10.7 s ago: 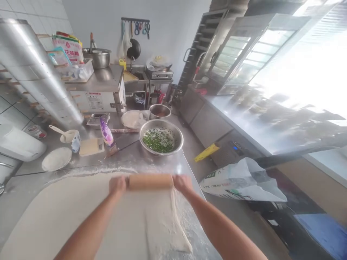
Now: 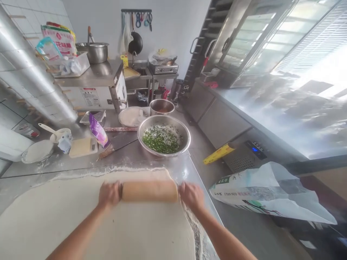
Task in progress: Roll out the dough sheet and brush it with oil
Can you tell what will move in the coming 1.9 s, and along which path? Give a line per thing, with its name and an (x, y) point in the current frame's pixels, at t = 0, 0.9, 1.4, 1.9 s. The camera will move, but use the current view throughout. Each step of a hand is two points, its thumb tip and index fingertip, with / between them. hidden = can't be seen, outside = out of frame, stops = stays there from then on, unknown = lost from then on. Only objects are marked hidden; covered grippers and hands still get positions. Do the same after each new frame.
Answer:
wooden rolling pin: (150, 191) (151, 249) outside outside
large dough sheet: (114, 220) (114, 220) (91, 235) outside
left hand: (121, 184)/(121, 188) (104, 251)/outside unknown
right hand: (184, 182)/(184, 191) (188, 228)/(189, 236) (164, 188)/(162, 190) (189, 255)/outside

